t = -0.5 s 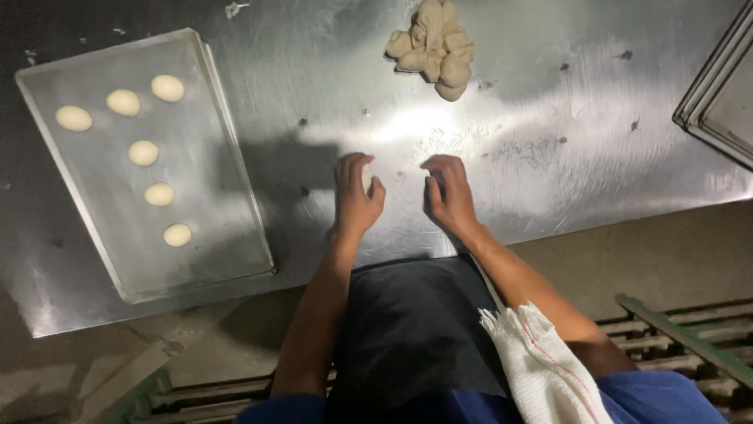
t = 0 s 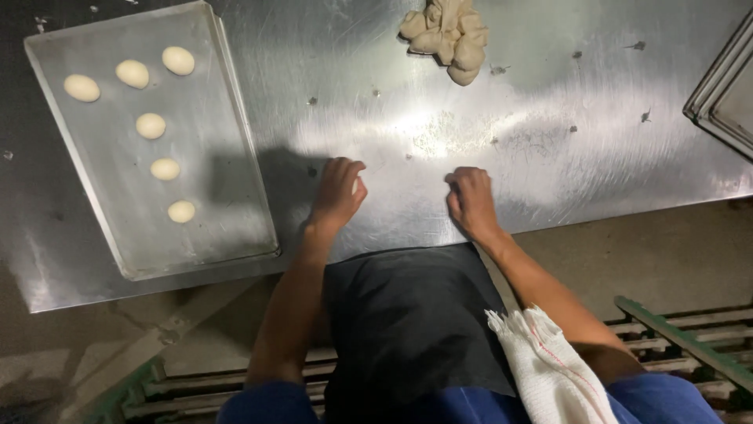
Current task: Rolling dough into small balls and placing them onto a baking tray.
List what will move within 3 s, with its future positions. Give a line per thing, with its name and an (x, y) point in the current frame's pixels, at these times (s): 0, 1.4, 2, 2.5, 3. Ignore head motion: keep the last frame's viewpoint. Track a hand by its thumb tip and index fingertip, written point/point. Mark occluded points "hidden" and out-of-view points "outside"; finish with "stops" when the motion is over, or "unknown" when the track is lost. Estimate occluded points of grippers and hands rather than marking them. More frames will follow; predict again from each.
small round dough ball: (352, 186) (212, 199) (68, 140) (62, 136) (53, 134)
small round dough ball: hidden (334, 173) (146, 114) stops
left hand: (358, 179)/(361, 165) (229, 205)/(209, 186) (94, 146)/(55, 118) (88, 148)/(52, 118) (78, 154)/(24, 123)
right hand: (456, 189)/(449, 176) (327, 184)/(335, 162) (152, 128)/(128, 96) (149, 125)/(135, 94) (348, 189)/(358, 171)

